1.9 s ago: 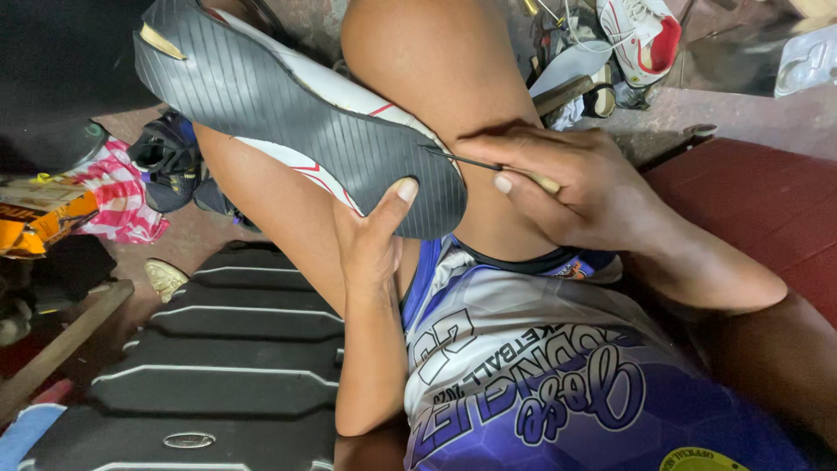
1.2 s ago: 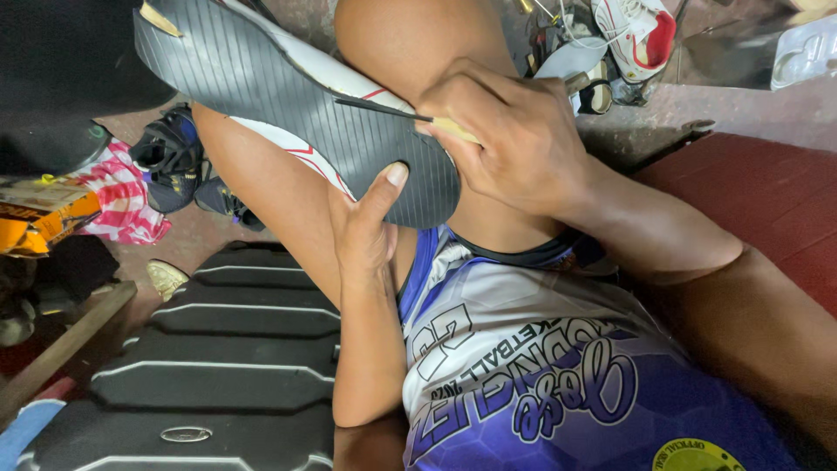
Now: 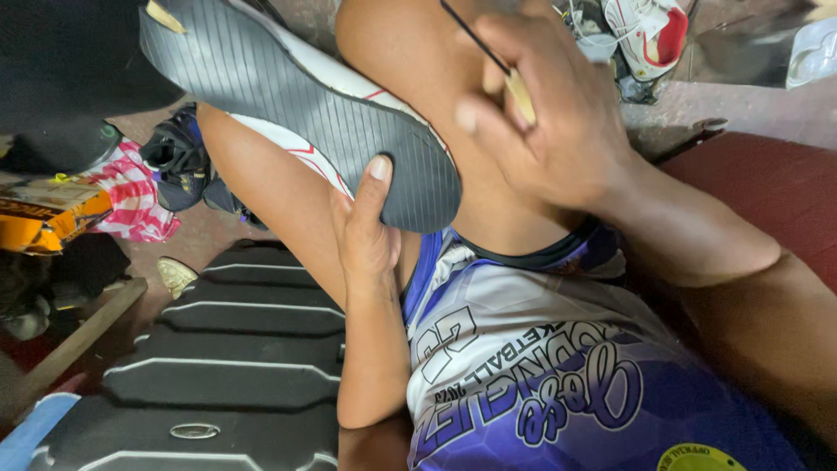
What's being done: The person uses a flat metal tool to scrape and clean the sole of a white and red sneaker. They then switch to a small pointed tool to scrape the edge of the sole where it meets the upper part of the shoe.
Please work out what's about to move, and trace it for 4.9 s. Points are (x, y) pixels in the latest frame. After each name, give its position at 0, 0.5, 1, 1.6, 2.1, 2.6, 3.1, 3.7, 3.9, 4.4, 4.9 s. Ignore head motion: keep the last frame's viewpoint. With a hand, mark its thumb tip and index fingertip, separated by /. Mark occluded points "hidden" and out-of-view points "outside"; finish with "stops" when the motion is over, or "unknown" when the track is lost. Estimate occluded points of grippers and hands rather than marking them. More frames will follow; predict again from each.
white and red sneaker with black sole: (298, 102) (298, 104) (302, 107) (299, 96) (309, 101) (310, 109) (303, 111) (301, 118) (302, 119) (311, 116) (313, 107)
thin metal tool with wooden handle: (502, 68) (444, 141) (440, 140) (452, 143) (445, 136) (441, 134) (429, 127) (415, 125) (409, 124) (419, 133) (447, 127)
left hand: (383, 166)/(370, 126) (397, 172)/(366, 124) (397, 168)/(375, 127) (396, 162)/(372, 119) (401, 163)/(377, 121) (412, 167)/(370, 122) (411, 168)/(373, 126) (411, 172)/(369, 130) (414, 174)/(377, 132) (414, 190)/(389, 139) (382, 171)/(378, 133)
right hand: (481, 117)/(481, 59) (492, 180)/(464, 145) (487, 184)/(454, 152) (490, 174)/(482, 152) (494, 179)/(463, 138) (484, 177)/(454, 137) (474, 177)/(445, 130) (467, 170)/(429, 130) (460, 164)/(421, 128) (485, 156)/(437, 130) (506, 157)/(468, 126)

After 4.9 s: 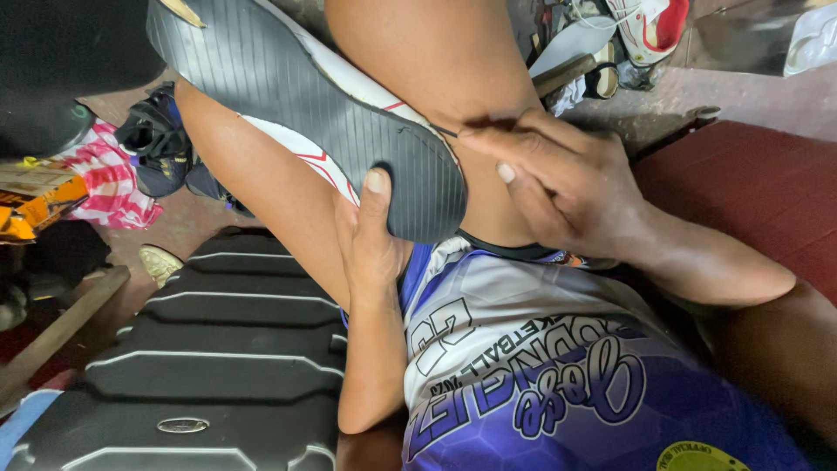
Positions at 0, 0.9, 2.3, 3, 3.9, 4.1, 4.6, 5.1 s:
white and red sneaker with black sole: (306, 107) (306, 115) (305, 111) (275, 129) (265, 159) (268, 145) (291, 105) (294, 106)
thin metal tool with wooden handle: (451, 133) (442, 154) (505, 155) (462, 155) (452, 201) (456, 178) (491, 132) (458, 143)
left hand: (380, 178)/(375, 134) (381, 175)/(366, 133) (380, 185)/(367, 138) (375, 193)/(367, 146) (363, 233)/(374, 149) (361, 216)/(370, 152) (392, 174)/(371, 129) (392, 164)/(361, 118)
right hand: (512, 166)/(474, 133) (486, 209)/(461, 160) (503, 167)/(476, 124) (444, 174)/(440, 146) (436, 222)/(434, 205) (442, 208)/(435, 189) (500, 142)/(478, 121) (506, 182)/(481, 149)

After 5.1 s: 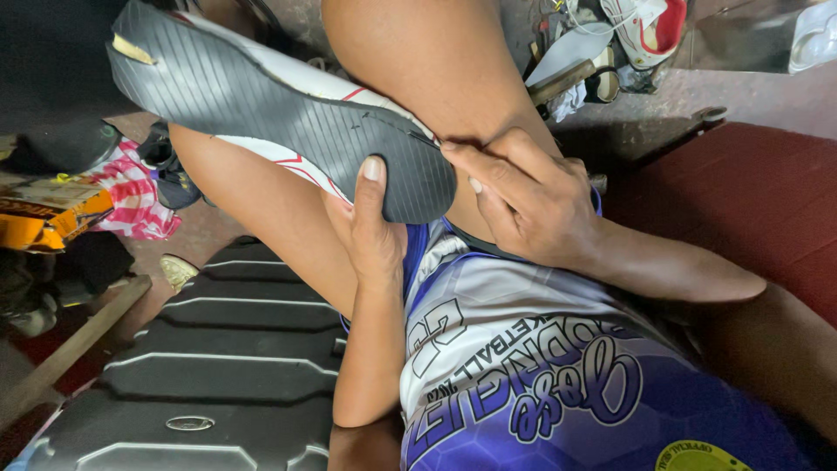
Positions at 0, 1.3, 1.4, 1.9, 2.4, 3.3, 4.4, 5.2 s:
white and red sneaker with black sole: (282, 115) (293, 121) (292, 123) (294, 125) (291, 130) (285, 129) (301, 116) (292, 126)
thin metal tool with wooden handle: (433, 143) (429, 132) (428, 132) (424, 131) (416, 129) (403, 124) (422, 134) (405, 138)
left hand: (375, 165)/(348, 125) (381, 161)/(351, 125) (381, 160)/(352, 125) (388, 165)/(354, 128) (385, 165)/(353, 131) (385, 169)/(357, 134) (394, 174)/(372, 136) (395, 178)/(356, 137)
right hand: (482, 178)/(453, 147) (460, 196)/(442, 144) (458, 197)/(441, 142) (459, 185)/(439, 138) (459, 178)/(428, 135) (454, 189)/(414, 132) (481, 169)/(435, 138) (457, 179)/(420, 143)

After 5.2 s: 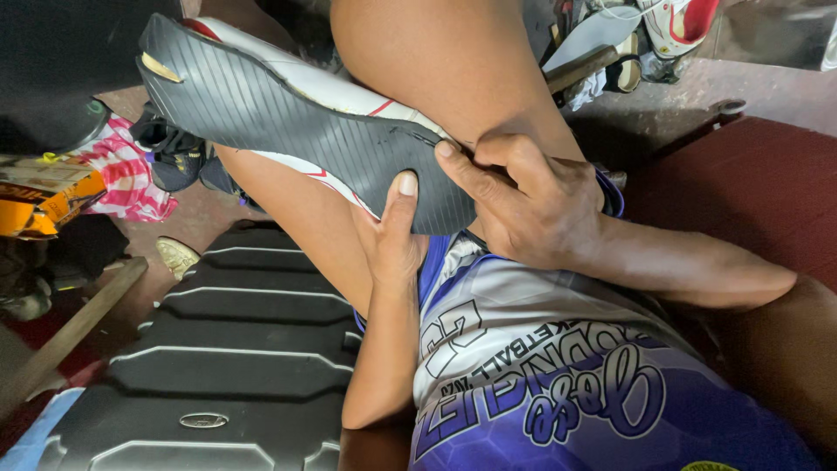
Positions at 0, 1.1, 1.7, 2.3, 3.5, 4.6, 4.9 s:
white and red sneaker with black sole: (306, 123) (303, 120) (289, 118) (304, 111) (359, 95) (329, 107) (327, 104)
thin metal tool with wooden handle: (429, 143) (409, 134) (496, 164) (445, 142) (493, 138) (458, 155) (454, 153)
left hand: (413, 181)/(372, 136) (411, 181)/(374, 138) (336, 179)/(256, 124) (330, 182)/(266, 126) (387, 166)/(315, 103) (303, 112)/(255, 64) (298, 109)/(294, 64)
right hand: (480, 186)/(445, 151) (466, 172)/(422, 144) (481, 165)/(432, 138) (429, 162)/(438, 139) (445, 197)/(474, 113) (509, 184)/(480, 153) (498, 179)/(471, 153)

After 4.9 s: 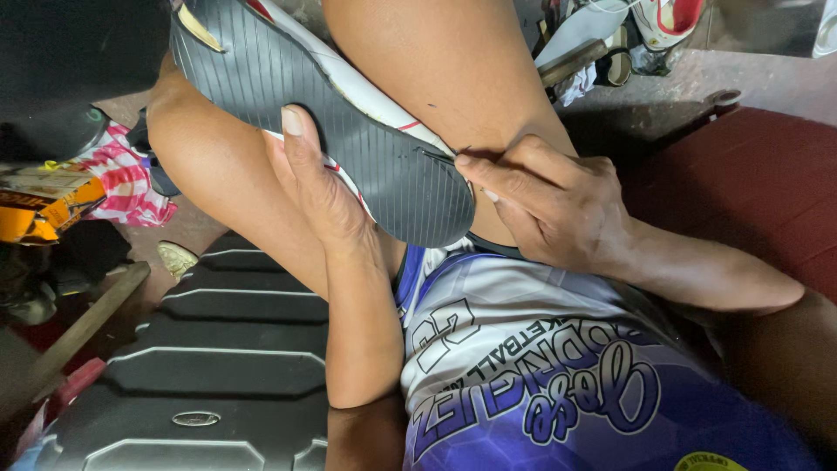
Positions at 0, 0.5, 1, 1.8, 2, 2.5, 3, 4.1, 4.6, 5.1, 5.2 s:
white and red sneaker with black sole: (322, 113) (327, 110) (326, 105) (334, 104) (332, 102) (332, 105) (332, 101) (331, 121) (319, 117) (318, 101) (315, 93)
thin metal tool with wooden handle: (447, 158) (444, 151) (436, 142) (429, 136) (427, 134) (419, 131) (413, 128) (498, 139) (447, 83) (423, 160) (417, 161)
left hand: (292, 119)/(288, 74) (319, 116)/(248, 79) (327, 113)/(252, 77) (324, 108)/(255, 72) (325, 109)/(258, 74) (324, 109)/(254, 73) (324, 108)/(258, 74) (317, 120)/(255, 77) (268, 123)/(238, 74) (246, 107)/(275, 55) (267, 104)/(296, 58)
right hand: (492, 183)/(464, 158) (497, 189)/(459, 156) (488, 177)/(452, 143) (478, 178)/(442, 139) (474, 174)/(440, 138) (470, 169)/(430, 137) (462, 166)/(423, 132) (489, 154)/(459, 118) (462, 111)/(447, 79) (487, 183)/(449, 156) (477, 179)/(437, 158)

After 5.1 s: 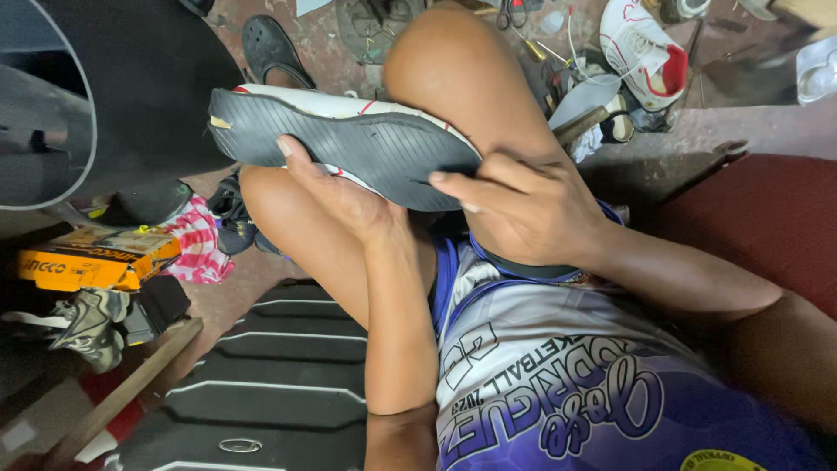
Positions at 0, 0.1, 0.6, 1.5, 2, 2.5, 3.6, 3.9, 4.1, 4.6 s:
white and red sneaker with black sole: (343, 144) (340, 138) (352, 117) (353, 124) (356, 138) (339, 146) (333, 146) (331, 141) stops
thin metal tool with wooden handle: (424, 182) (419, 183) (410, 177) (412, 184) (409, 184) (494, 167) (455, 154) (454, 154) (453, 152) (449, 146)
left hand: (287, 148)/(311, 111) (303, 145)/(326, 112) (401, 187)/(380, 194) (339, 183)/(365, 205) (377, 169)/(409, 157) (399, 176)/(391, 157) (419, 174)/(393, 153) (424, 173)/(397, 151) stops
right hand: (479, 201)/(444, 176) (471, 198)/(434, 178) (457, 200)/(416, 178) (464, 204)/(420, 187) (459, 203)/(418, 184) (505, 170)/(483, 142) (502, 191)/(471, 157) (495, 190)/(469, 157) (489, 193)/(467, 155) (484, 195)/(463, 152)

